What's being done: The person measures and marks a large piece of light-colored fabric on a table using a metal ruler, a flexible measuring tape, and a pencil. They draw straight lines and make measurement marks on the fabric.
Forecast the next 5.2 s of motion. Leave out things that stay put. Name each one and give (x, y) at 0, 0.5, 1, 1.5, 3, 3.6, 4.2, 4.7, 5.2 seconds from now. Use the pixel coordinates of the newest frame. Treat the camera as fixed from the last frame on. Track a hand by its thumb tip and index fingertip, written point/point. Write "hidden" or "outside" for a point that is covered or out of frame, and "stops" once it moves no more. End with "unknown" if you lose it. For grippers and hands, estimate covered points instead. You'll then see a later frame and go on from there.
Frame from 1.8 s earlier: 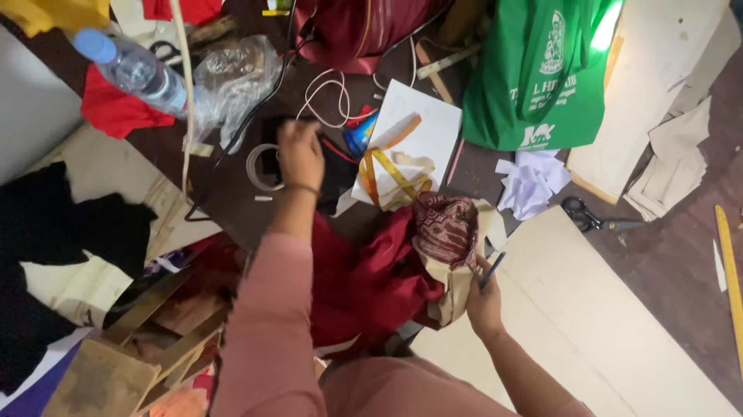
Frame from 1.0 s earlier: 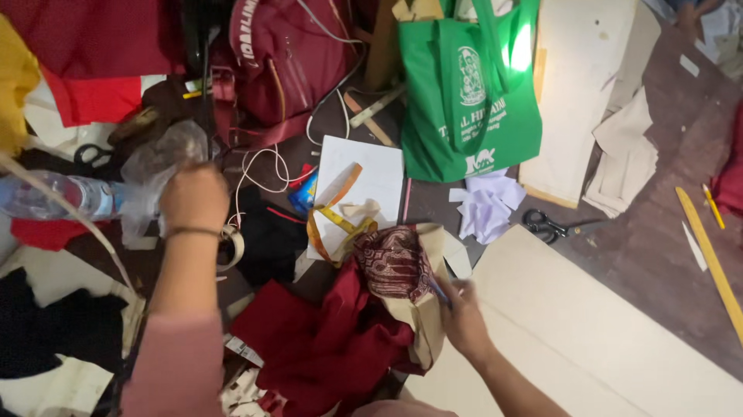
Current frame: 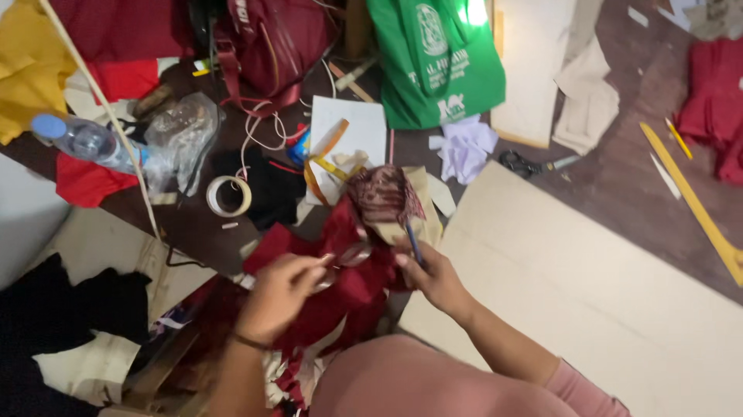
blue pencil: (414, 243) (423, 338) outside hidden (539, 139) (477, 136) (552, 26) (489, 5) (437, 180)
eyeglasses: (345, 262) (376, 343) outside hidden hidden hidden hidden hidden hidden
green tote bag: (439, 56) (439, 56) (439, 56) (439, 56) (471, 103) (469, 119) (494, 52) (432, 53) (450, 66)
maroon and beige bag: (371, 237) (371, 237) (371, 237) (371, 237) hidden (350, 261) (273, 175) (265, 164) (265, 164)
white paper pad: (348, 141) (348, 141) (348, 141) (348, 141) (348, 141) (348, 141) (348, 141) (332, 133) (320, 130)
left hand: (321, 275)/(323, 269) (369, 337)/(374, 335) (351, 267)/(352, 264) (352, 277)/(355, 273) unknown
right hand: (396, 264)/(395, 256) (418, 384)/(404, 338) outside outside (512, 130)/(527, 130) (431, 170)/(445, 120) (524, 36)/(533, 25) (467, 32)/(476, 20) (432, 197)/(442, 200)

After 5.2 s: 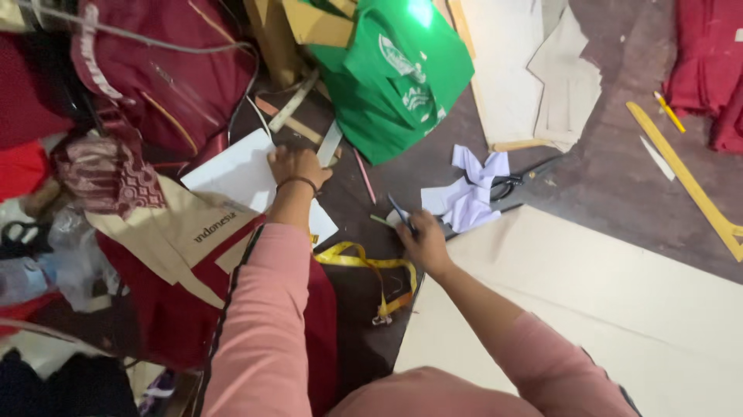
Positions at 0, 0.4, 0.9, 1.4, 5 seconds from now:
blue pencil: (401, 213) (423, 274) (404, 280) (277, 273) outside
maroon and beige bag: (186, 255) (186, 255) (186, 255) (205, 306) (277, 206)
white paper pad: (253, 185) (233, 186) (238, 214) (344, 241) (344, 241)
left hand: (330, 174)/(307, 166) (294, 170)/(276, 164) (271, 224)/(247, 199) (284, 342)/(249, 313) unknown
right hand: (398, 234)/(409, 236) (424, 296)/(429, 292) (412, 301)/(416, 298) (272, 307)/(280, 278) outside

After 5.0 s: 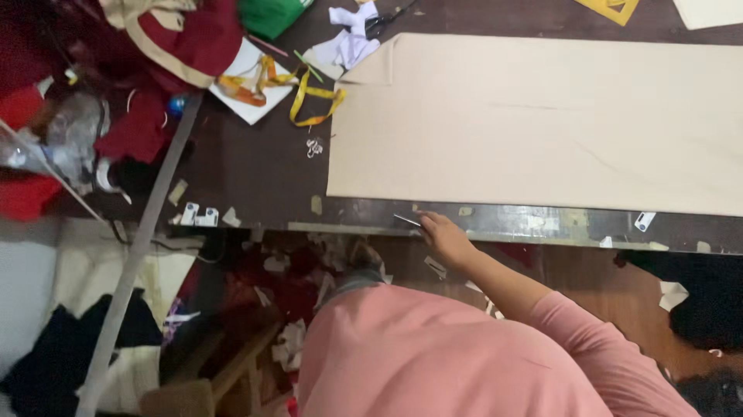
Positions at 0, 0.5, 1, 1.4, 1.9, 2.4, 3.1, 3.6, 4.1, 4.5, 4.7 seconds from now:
blue pencil: (409, 221) (446, 323) (460, 335) (576, 254) (564, 192) (533, 197) (582, 206) stops
long metal ruler: hidden hidden (361, 253) (531, 252) (540, 190) (504, 208) (510, 202) (509, 206) (503, 206) (514, 206) (511, 212)
yellow measuring tape: (284, 90) (284, 90) (284, 90) (284, 90) (284, 90) (287, 100) (283, 111) stops
right hand: (421, 237)/(421, 232) (453, 339)/(447, 331) (478, 298)/(473, 262) (589, 262)/(583, 239) (580, 214)/(576, 197) (559, 213)/(549, 194) (590, 218)/(590, 202) stops

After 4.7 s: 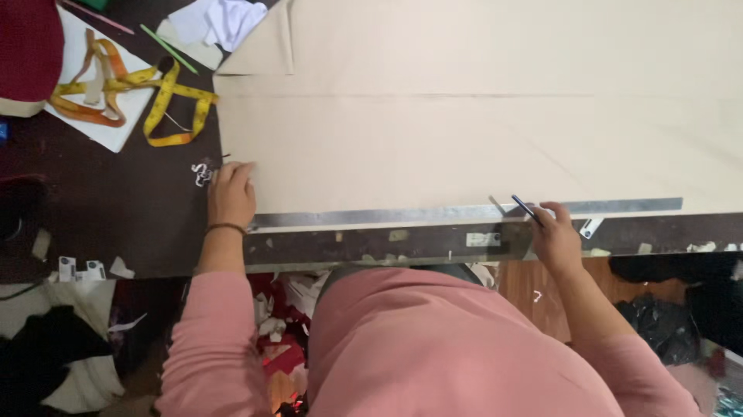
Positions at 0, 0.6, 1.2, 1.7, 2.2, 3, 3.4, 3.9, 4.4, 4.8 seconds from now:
blue pencil: (526, 208) (492, 211) (482, 188) (557, 95) (653, 6) outside (571, 107) (562, 113) (583, 81) outside
long metal ruler: (453, 213) (453, 213) (453, 213) (453, 213) (453, 213) (453, 213) (453, 213) (424, 128) (437, 107) outside
yellow measuring tape: (139, 93) (80, 76) (91, 100) stops
large beige fabric: (476, 104) (476, 104) (476, 104) (476, 104) (497, 79) outside outside outside stops
white fabric scraps: (221, 21) (221, 21) (94, 10) (146, 49) stops
small beige scrap: (192, 46) (192, 46) (134, 48) (140, 32) hidden hidden hidden hidden hidden hidden
left hand: (249, 188)/(253, 174) (147, 61)/(134, 48) (145, 58)/(129, 29) (269, 74)/(263, 55) (341, 6)/outside outside (306, 39)/(282, 15) (352, 139)/(350, 117) (347, 88)/(346, 95) (344, 2)/outside
right hand: (533, 230)/(532, 216) (493, 226)/(492, 219) (484, 201)/(483, 191) (561, 112)/(558, 98) (652, 22)/(662, 1) outside (579, 115)/(576, 96) (579, 112)/(574, 97) (601, 71)/(592, 70) outside

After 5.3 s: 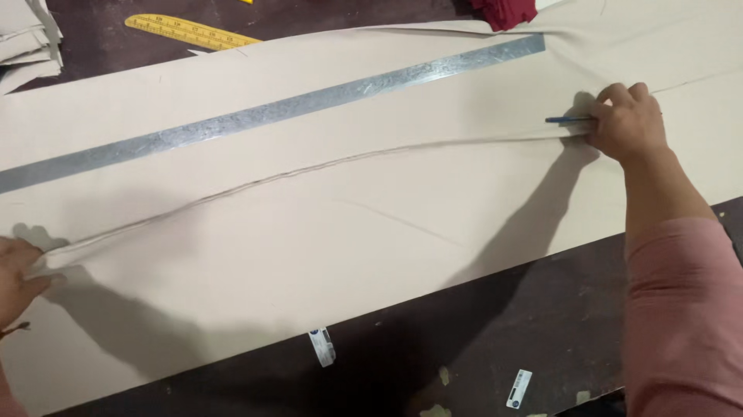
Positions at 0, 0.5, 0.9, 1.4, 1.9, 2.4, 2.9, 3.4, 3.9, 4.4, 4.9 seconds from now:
blue pencil: (569, 119) (653, 259) (633, 318) (587, 328) (534, 344) outside (561, 319) (282, 308) (173, 107) (187, 92) (171, 116)
long metal ruler: (267, 114) (267, 114) (267, 114) (267, 114) (267, 114) (267, 114) (267, 114) (267, 114) (260, 74) (295, 79) (288, 85)
large beige fabric: (360, 180) (343, 247) (373, 296) (359, 271) (359, 271) (460, 230) (357, 187) stops
left hand: (75, 268)/(60, 240) outside outside outside outside outside outside outside outside outside outside
right hand: (589, 131)/(586, 108) (673, 254)/(654, 250) (669, 335)/(649, 322) (605, 359)/(598, 327) (564, 358)/(551, 343) outside (582, 324)/(558, 307) (307, 313)/(286, 306) (196, 138)/(180, 103) (212, 128)/(211, 108) (209, 140)/(199, 123)

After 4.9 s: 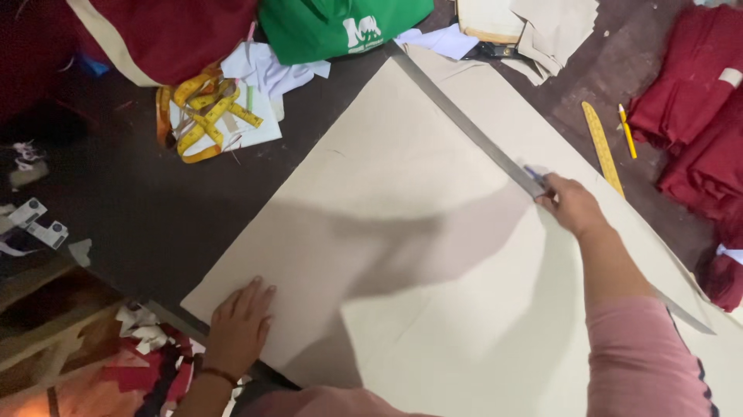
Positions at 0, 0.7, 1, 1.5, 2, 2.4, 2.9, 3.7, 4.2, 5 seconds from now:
blue pencil: (537, 178) (367, 412) (391, 409) (453, 409) outside outside outside (432, 404) (357, 332) (376, 311)
long metal ruler: (551, 199) (383, 373) (386, 382) (379, 384) (386, 400) (383, 398) (382, 404) outside (381, 413) (381, 413)
yellow measuring tape: (203, 112) (203, 112) (203, 112) (203, 112) (203, 112) (203, 112) (203, 112) (203, 112) (200, 90) (204, 112)
left hand: (271, 326)/(275, 297) (267, 378)/(272, 356) (266, 377)/(271, 354) (286, 347)/(291, 334) (286, 351)/(289, 350) (286, 388)/(291, 363) (285, 386)/(289, 361) (274, 322)/(277, 312) (232, 118)/(252, 117) (265, 180)/(279, 181)
right hand: (540, 207)/(545, 196) outside/(377, 388) outside/(404, 401) outside outside outside outside outside/(434, 405) (354, 351)/(358, 345) (320, 302)/(336, 282)

